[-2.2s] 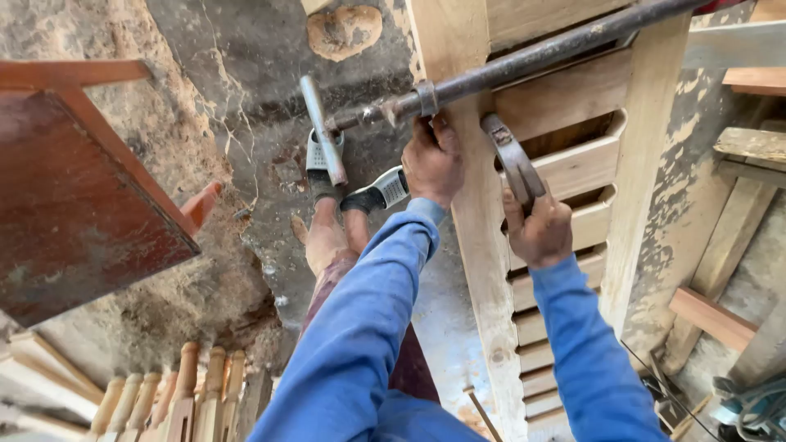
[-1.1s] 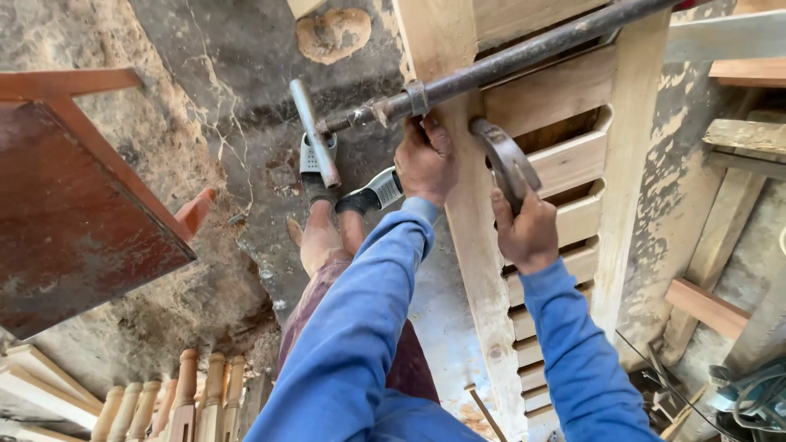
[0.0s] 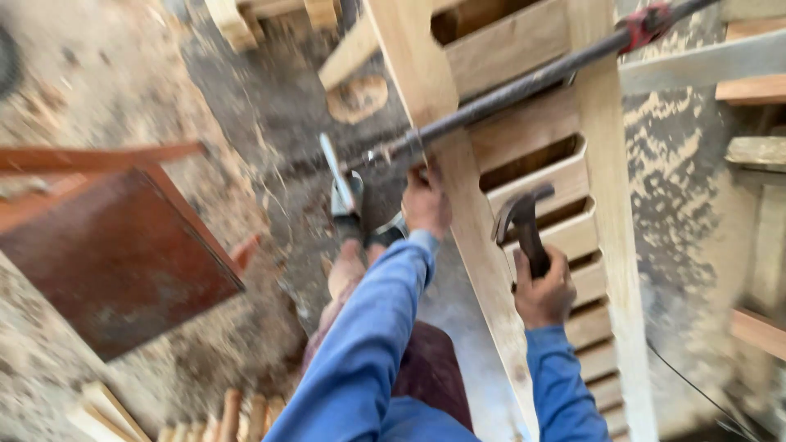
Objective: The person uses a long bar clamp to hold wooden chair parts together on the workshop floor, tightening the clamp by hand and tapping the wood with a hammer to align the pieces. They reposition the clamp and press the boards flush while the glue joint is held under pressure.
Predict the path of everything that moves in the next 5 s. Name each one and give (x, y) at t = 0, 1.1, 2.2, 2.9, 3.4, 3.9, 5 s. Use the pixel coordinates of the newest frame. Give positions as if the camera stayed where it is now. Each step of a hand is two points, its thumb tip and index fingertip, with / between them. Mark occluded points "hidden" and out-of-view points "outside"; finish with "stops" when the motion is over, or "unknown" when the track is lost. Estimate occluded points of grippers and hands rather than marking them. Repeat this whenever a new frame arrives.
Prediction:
claw hammer: (527, 228) (529, 269) stops
long pipe clamp with red jaw: (528, 86) (507, 108) (522, 92) (532, 105) (524, 113) (558, 99) (548, 117)
left hand: (433, 164)/(425, 166) (313, 196)/(328, 158) (312, 160)/(314, 152) (309, 167)/(335, 183) (313, 182)/(319, 173) (348, 171)/(349, 158) (324, 177)/(333, 179)
right hand: (518, 251)/(542, 247) outside/(699, 7) outside/(713, 4) outside/(736, 11) (722, 18)/(698, 40) (753, 1)/(732, 21) outside/(730, 16)

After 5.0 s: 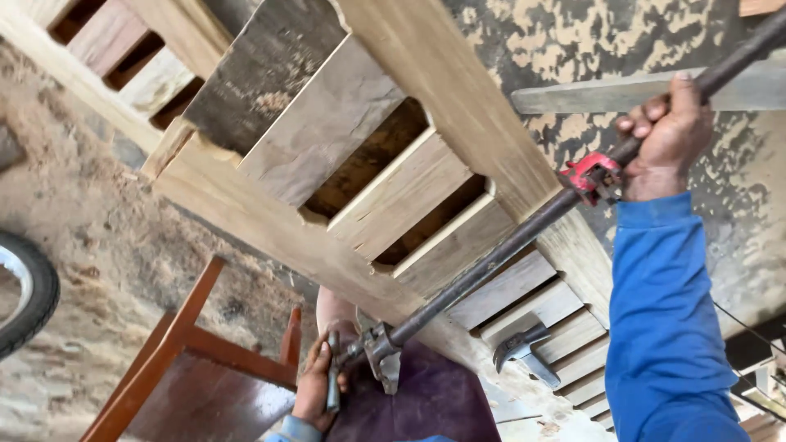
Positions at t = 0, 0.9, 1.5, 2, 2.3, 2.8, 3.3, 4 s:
long pipe clamp with red jaw: (497, 258) (458, 196) (410, 145) (421, 149) (415, 151) (431, 147) (419, 142) (419, 138)
left hand: (326, 347)/(334, 331) (247, 318)/(272, 313) (195, 288)/(212, 274) (183, 272)/(219, 259) (204, 286)/(201, 278) (204, 253)/(225, 258) (124, 300)/(198, 265) (246, 258)/(173, 262)

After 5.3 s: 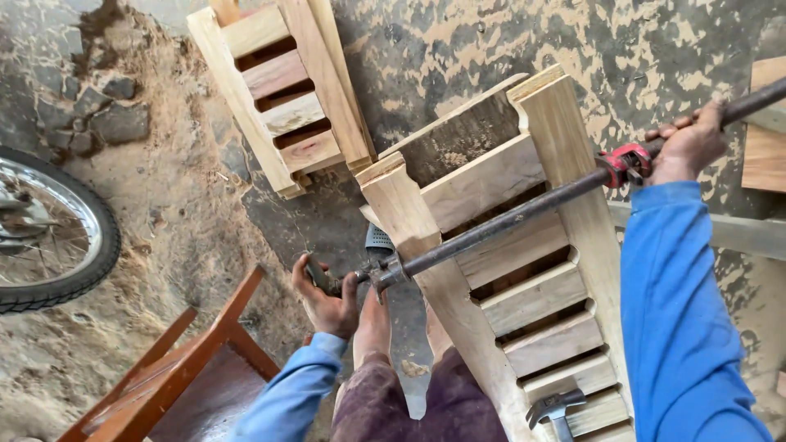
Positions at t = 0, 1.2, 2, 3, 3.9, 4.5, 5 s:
claw hammer: (556, 415) (556, 415) (556, 415) (532, 396) (591, 404) (592, 394) (551, 346)
long pipe clamp with red jaw: (516, 217) (502, 209) (501, 210) (505, 212) (496, 154) (491, 160) (529, 185)
left hand: (354, 271)/(306, 256) (345, 251)/(333, 279) (356, 280)/(301, 275) (327, 258)/(328, 264) (348, 239)/(334, 240) (354, 228)/(353, 244) (368, 237)/(369, 247)
right hand: (726, 94)/(699, 115) (711, 91)/(682, 110) (692, 74)/(672, 95) (530, 401)/(560, 380) (543, 382)/(573, 391) (539, 366)/(558, 367) (487, 292)/(497, 285)

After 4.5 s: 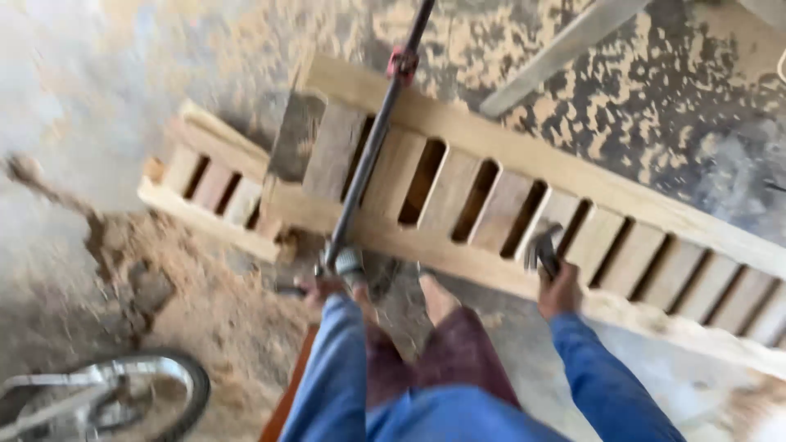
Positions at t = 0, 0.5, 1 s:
claw hammer: (545, 253) (365, 232) (371, 225)
long pipe clamp with red jaw: (371, 150) (411, 143) (418, 142)
left hand: (309, 264)/(326, 277) (332, 265)/(347, 271) (337, 258)/(349, 276)
right hand: (541, 267)/(559, 256) (379, 236)/(388, 226) (375, 222)/(394, 220)

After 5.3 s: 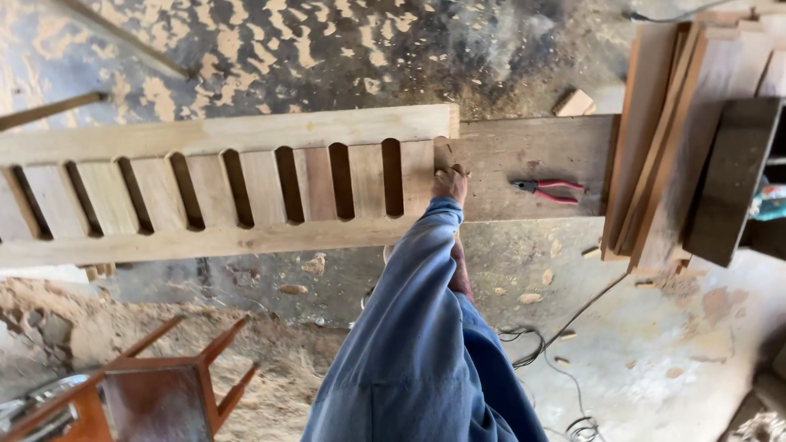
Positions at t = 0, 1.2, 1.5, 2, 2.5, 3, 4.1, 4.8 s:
claw hammer: hidden outside outside outside outside outside outside (1, 434)
left hand: (458, 171)/(453, 166) outside outside outside outside outside outside (12, 407)/(12, 407)

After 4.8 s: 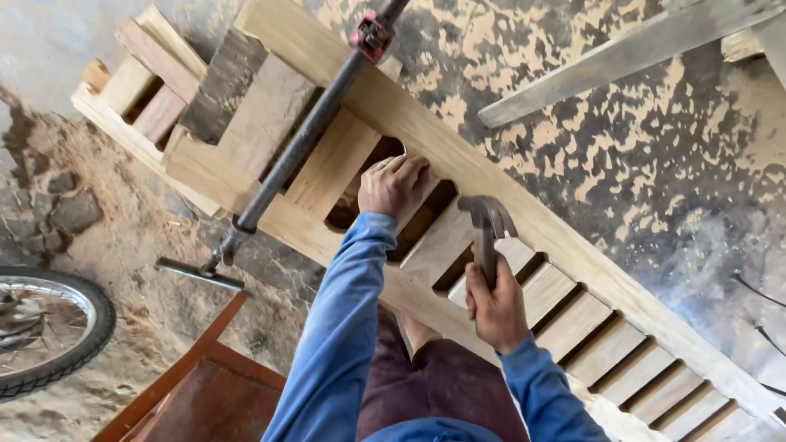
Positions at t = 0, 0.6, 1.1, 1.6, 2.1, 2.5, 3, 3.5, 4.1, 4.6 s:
claw hammer: (486, 236) (461, 193) (488, 212) (459, 189) (471, 189) (485, 190) (518, 229) (456, 197) (482, 182) (457, 191)
left hand: (427, 171)/(423, 168) (424, 169)/(420, 164) (415, 168)/(415, 160) (406, 168)/(407, 162) (406, 166)/(407, 161) (407, 163)/(408, 158) (409, 164)/(408, 161) (411, 168)/(410, 166) stops
right hand: (472, 269)/(467, 257) (448, 226)/(461, 213) (465, 236)/(461, 217) (458, 225)/(463, 220) (462, 223)/(462, 215) (469, 225)/(466, 222) (478, 249)/(470, 231) (459, 233)/(463, 234) (473, 221)/(471, 225) (457, 224)/(467, 225)

